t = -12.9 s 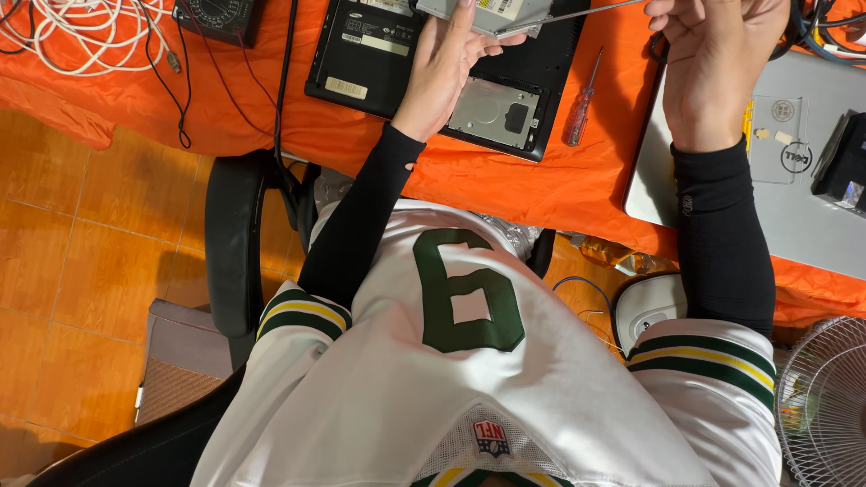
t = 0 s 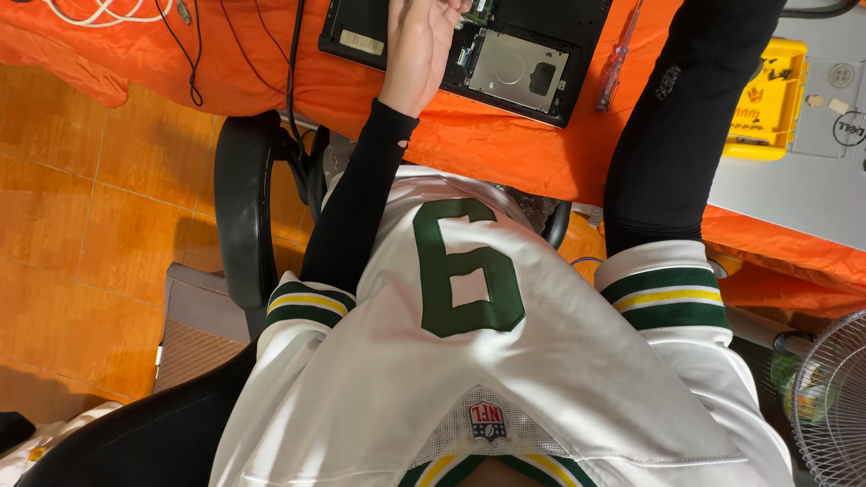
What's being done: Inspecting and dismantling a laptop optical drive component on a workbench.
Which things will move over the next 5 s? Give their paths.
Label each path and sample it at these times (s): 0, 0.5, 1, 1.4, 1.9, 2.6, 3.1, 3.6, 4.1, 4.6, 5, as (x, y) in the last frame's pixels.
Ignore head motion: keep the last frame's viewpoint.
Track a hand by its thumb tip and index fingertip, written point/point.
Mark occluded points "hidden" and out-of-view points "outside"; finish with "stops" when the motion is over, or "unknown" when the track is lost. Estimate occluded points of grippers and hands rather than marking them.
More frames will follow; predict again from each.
silver laptop optical drive: hidden outside (449, 11) (460, 41) (517, 81) (529, 82) (529, 86) (502, 106) (498, 144) (498, 152) (477, 129)
yellow-handled screwdriver: hidden hidden hidden (647, 67) (668, 89) stops
left hand: outside/(441, 2) outside (459, 54)/(454, 20) (456, 114)/(452, 58) (483, 155)/(496, 124) (462, 130)/(470, 131) (404, 100)/(413, 83) (457, 112)/(467, 82) (466, 133)/(470, 100) (446, 130)/(454, 108) (410, 102)/(426, 81)

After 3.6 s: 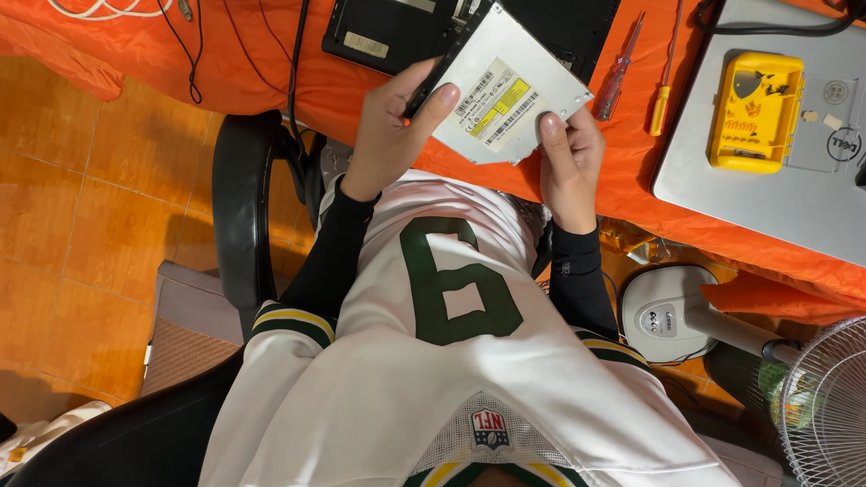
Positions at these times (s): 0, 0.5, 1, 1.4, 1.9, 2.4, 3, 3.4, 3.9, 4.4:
silver laptop optical drive: (498, 92) (493, 131) (493, 137) (473, 114) (476, 102) (461, 104) (439, 113) (425, 101) (496, 76) (481, 77)
left hand: (454, 95)/(464, 66) (462, 115)/(467, 83) (442, 111)/(451, 90) (406, 81)/(423, 63) (438, 99)/(432, 56) (460, 127)/(390, 39) (454, 135)/(386, 47) (400, 98)/(405, 51) (430, 97)/(416, 63) (422, 101)/(407, 68)
right hand: (552, 119)/(540, 90) (540, 153)/(539, 139) (543, 150)/(539, 127) (533, 154)/(529, 131) (544, 159)/(546, 125) (510, 164)/(526, 133) (478, 174)/(496, 137) (479, 157)/(500, 150) (555, 128)/(573, 127) (567, 128)/(556, 114)

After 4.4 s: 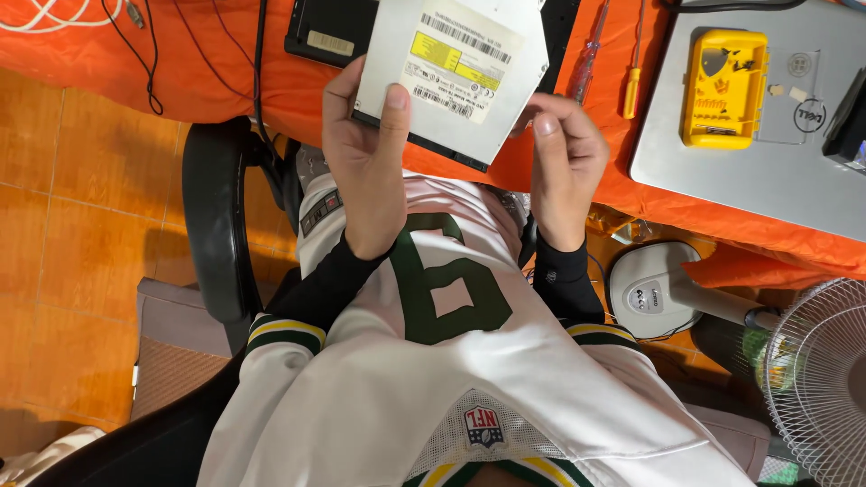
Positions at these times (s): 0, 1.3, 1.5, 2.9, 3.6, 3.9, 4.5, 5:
silver laptop optical drive: (455, 70) (448, 56) (376, 35) (372, 7) outside outside outside (396, 11)
black Samsung laptop with open underside: (436, 19) (436, 19) (436, 19) outside (474, 28) stops
left hand: (396, 98)/(379, 65) (390, 77)/(372, 42) (317, 46)/(325, 26) outside outside outside outside (342, 33)/(359, 4)
right hand: (545, 117)/(533, 103) (516, 114)/(516, 116) (521, 77)/(512, 83) (540, 53)/(565, 13) (278, 226)/(264, 218) (282, 231)/(259, 216) (339, 208)/(330, 173) (458, 40)/(438, 45)

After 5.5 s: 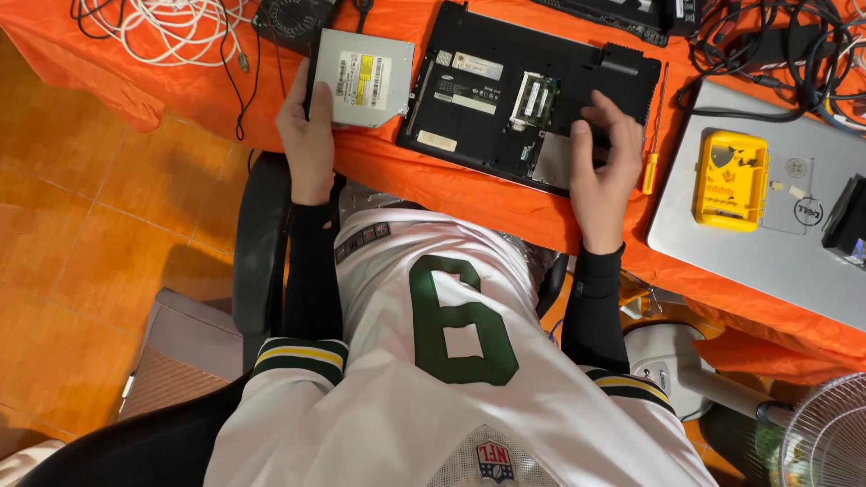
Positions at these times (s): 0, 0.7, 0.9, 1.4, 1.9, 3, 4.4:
silver laptop optical drive: (363, 80) (377, 77) (375, 76) (368, 60) (379, 75) (383, 69) (479, 167)
left hand: (322, 85)/(314, 56) (341, 72)/(338, 43) (338, 66)/(337, 39) (332, 39)/(338, 14) (345, 58)/(353, 39) (338, 53)/(340, 49) (430, 178)/(472, 145)
right hand: (578, 126)/(593, 97) (601, 139)/(614, 116) (604, 140)/(618, 118) (597, 141)/(614, 119) (591, 144)/(606, 121) (576, 148)/(613, 119) (541, 178)/(539, 172)

